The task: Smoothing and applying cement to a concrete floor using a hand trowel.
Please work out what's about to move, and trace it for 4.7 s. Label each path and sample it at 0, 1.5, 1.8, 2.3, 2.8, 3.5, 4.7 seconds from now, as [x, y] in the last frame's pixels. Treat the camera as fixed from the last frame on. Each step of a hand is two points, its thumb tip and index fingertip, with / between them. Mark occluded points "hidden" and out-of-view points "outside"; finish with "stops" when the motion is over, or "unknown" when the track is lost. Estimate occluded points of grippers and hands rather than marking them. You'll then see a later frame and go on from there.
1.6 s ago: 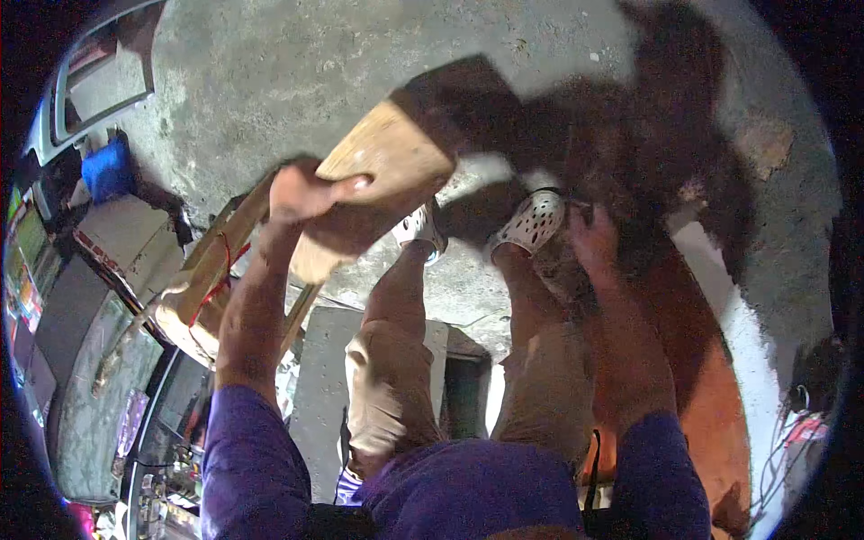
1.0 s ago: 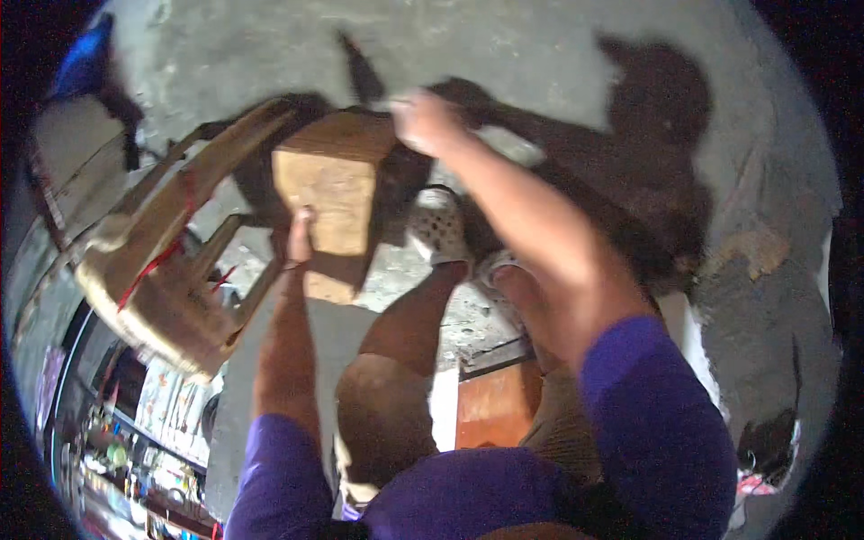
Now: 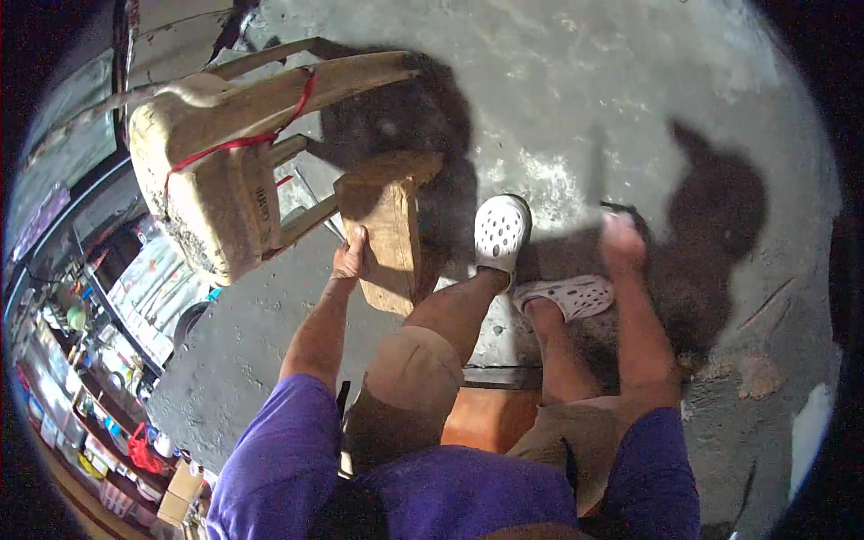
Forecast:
pointed hand trowel: [607, 205] outside outside outside [374, 85] outside outside
left hand: [358, 227]/[358, 236] [153, 180]/[146, 165] [151, 184]/[148, 168] stops
right hand: [605, 222]/[614, 217] [379, 4]/outside outside outside [375, 85]/[388, 82] outside outside

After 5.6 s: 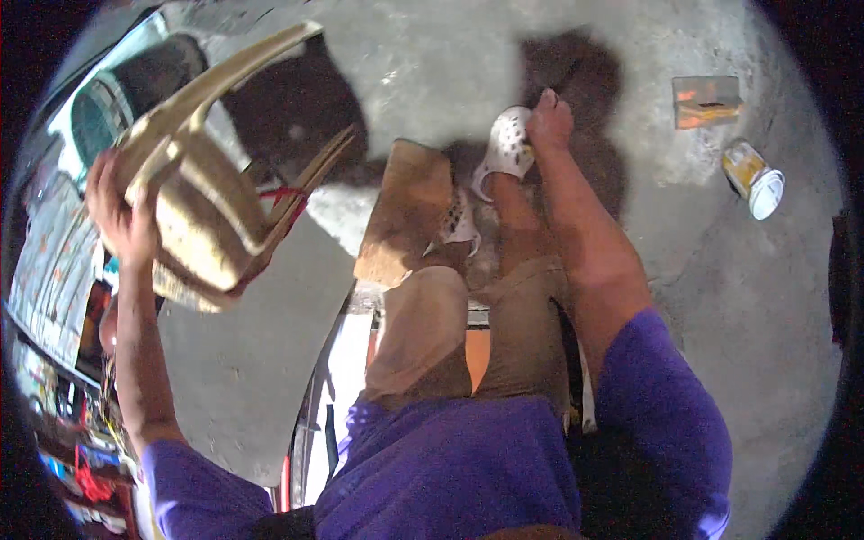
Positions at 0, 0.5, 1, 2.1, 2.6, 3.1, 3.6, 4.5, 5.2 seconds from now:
pointed hand trowel: [562, 84] [362, 109] [480, 84] [602, 229] [595, 172] [568, 35] [590, 79] [622, 191] [559, 115]
left hand: [143, 178]/[120, 151] [113, 172]/[109, 146] [108, 178]/[97, 153] [588, 310]/[598, 276] [519, 231]/[534, 211] [535, 246]/[562, 198] [501, 234]/[537, 212] [498, 234]/[524, 209] [499, 237]/[525, 210]
right hand: [544, 91]/[549, 106] [365, 133]/[373, 128] [477, 92]/[483, 103] [616, 238]/[609, 236] [611, 179]/[599, 172] [562, 41]/[551, 48] [585, 90]/[572, 88] [620, 187]/[603, 185] [555, 140]/[553, 147]

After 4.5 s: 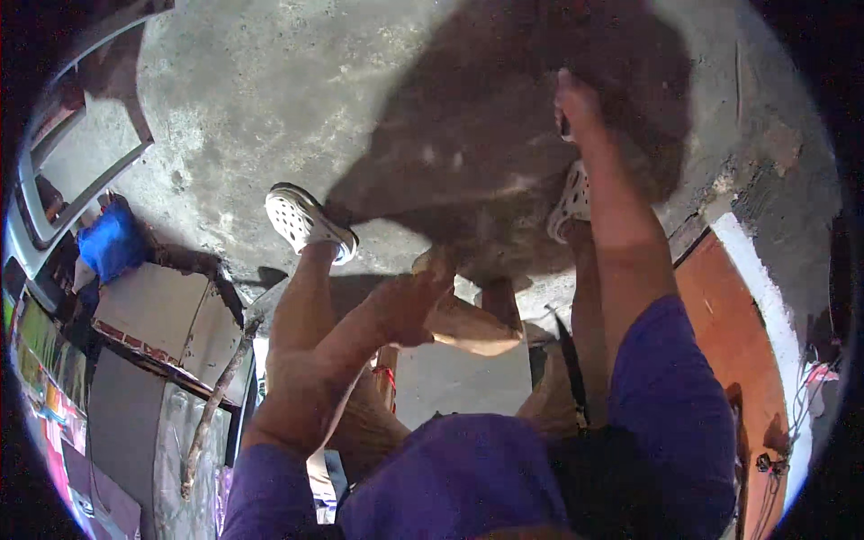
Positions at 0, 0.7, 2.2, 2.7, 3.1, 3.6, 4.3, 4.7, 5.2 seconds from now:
pointed hand trowel: [558, 65] [416, 145] [175, 100] [260, 23] [359, 77] [568, 155] [449, 18] [352, 40] [502, 6]
left hand: [428, 338]/[446, 283] [425, 344]/[443, 287] [273, 344]/[283, 307] [322, 357]/[345, 297] [422, 290]/[417, 266] outside unknown
right hand: [547, 69]/[543, 88] [440, 162]/[459, 153] [171, 100]/[185, 105] [262, 26]/[271, 38] [401, 100]/[426, 99] [571, 175]/[575, 164] [447, 19]/[452, 27] [362, 52]/[384, 51] [522, 19]/[535, 22]

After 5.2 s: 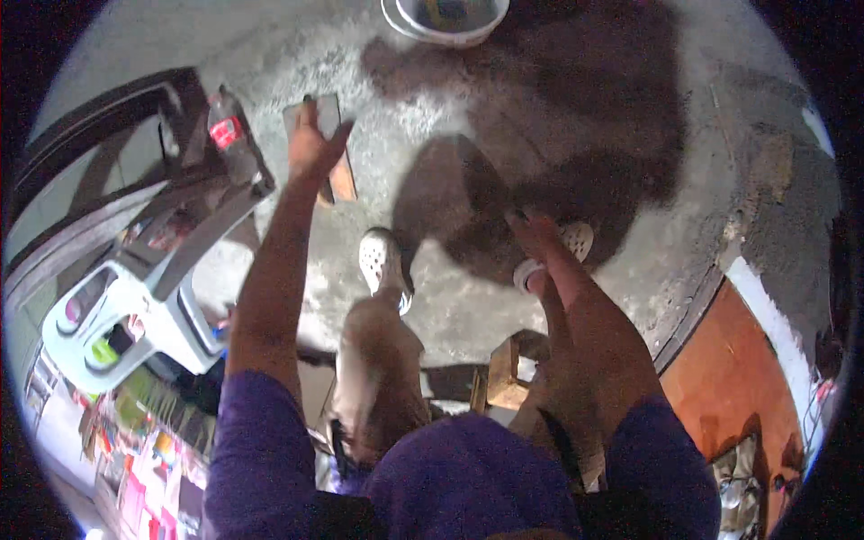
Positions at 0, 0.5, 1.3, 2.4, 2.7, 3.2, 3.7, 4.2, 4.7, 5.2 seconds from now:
pointed hand trowel: [502, 202] [384, 151] [485, 79] [459, 36] [398, 38] [416, 16] [537, 36] [525, 21] [532, 34] [527, 48]
small white and yellow bucket: [445, 16] [439, 30] [257, 69] [258, 71] [259, 69] [260, 66] [256, 71] [255, 72] [253, 72] [248, 73]
left hand: [348, 121]/[315, 97] [395, 2]/[393, 9] [242, 102]/[239, 104] [254, 118]/[244, 114] [245, 107]/[243, 112] [248, 102]/[249, 106] [246, 113]/[237, 112] [241, 113]/[234, 110] stops
right hand: [515, 215]/[527, 202] [405, 171]/[416, 172] [473, 86]/[484, 90] [468, 38]/[471, 53] [414, 48]/[421, 59] [432, 34]/[436, 45] [549, 48]/[549, 58] [536, 25]/[545, 41] [543, 44]/[553, 61] [539, 54]/[547, 69]

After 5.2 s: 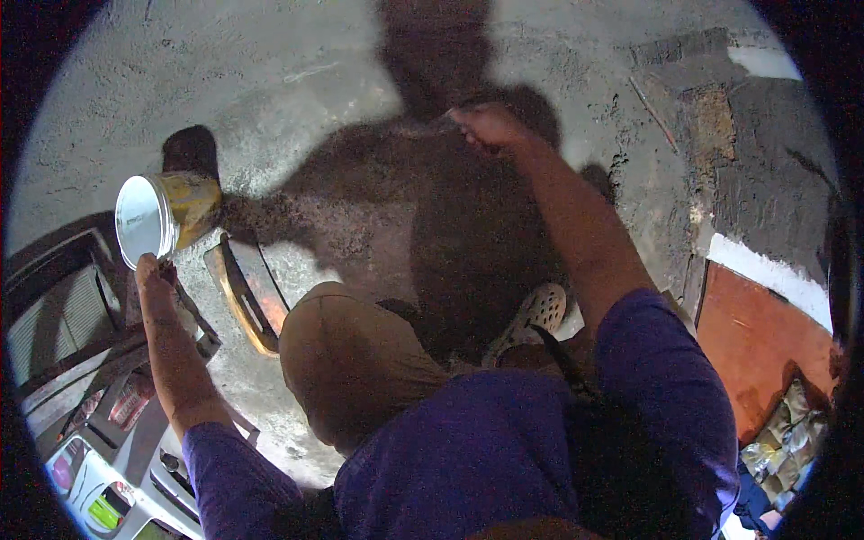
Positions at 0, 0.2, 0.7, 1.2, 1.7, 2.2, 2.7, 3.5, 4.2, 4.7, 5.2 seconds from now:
pointed hand trowel: [437, 116] [526, 96] [485, 82] [468, 84] [532, 81] [542, 63] [496, 37] [379, 32] [377, 48] [422, 89] [512, 99]
small white and yellow bucket: [163, 216] [165, 216] [164, 217] [162, 219] [165, 218] [166, 217] [168, 215] [170, 211] [172, 209] [165, 216] [209, 198]
left hand: [163, 266]/[158, 267] [162, 264]/[155, 263] [162, 259]/[156, 263] [154, 257]/[155, 265] [168, 265]/[160, 266] [153, 255]/[155, 254] [162, 258]/[157, 267] [170, 259]/[167, 260] [170, 258]/[165, 260] [160, 258]/[155, 262] [190, 248]/[193, 250]
right hand: [453, 118]/[466, 132] [543, 91]/[542, 109] [500, 83]/[507, 95] [489, 103]/[509, 104] [538, 86]/[552, 92] [547, 71]/[558, 76] [503, 48]/[503, 37] [371, 34]/[391, 35] [375, 69]/[388, 59] [437, 98]/[455, 115] [528, 110]/[538, 128]

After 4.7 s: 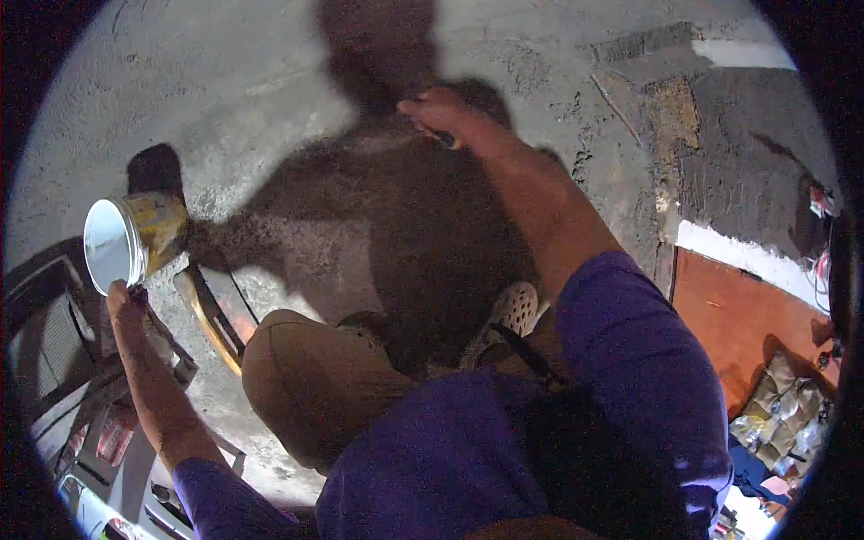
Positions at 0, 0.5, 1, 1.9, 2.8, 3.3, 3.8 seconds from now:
pointed hand trowel: [385, 97] [475, 103] [549, 101] [478, 166] [539, 219] [544, 228] [555, 240]
small white and yellow bucket: [132, 240] [175, 219] [273, 164] [271, 168] [291, 159] [293, 160] [258, 170]
left hand: [130, 285]/[125, 289] [159, 273]/[162, 275] [249, 203]/[257, 203] [230, 197]/[182, 201] [333, 147]/[302, 147] [327, 138]/[303, 142] [284, 167]/[271, 153]
right hand: [400, 106]/[418, 122] [491, 114]/[501, 130] [556, 102]/[557, 116] [499, 171]/[501, 172] [548, 216]/[549, 217] [553, 220]/[554, 220] [560, 240]/[561, 240]

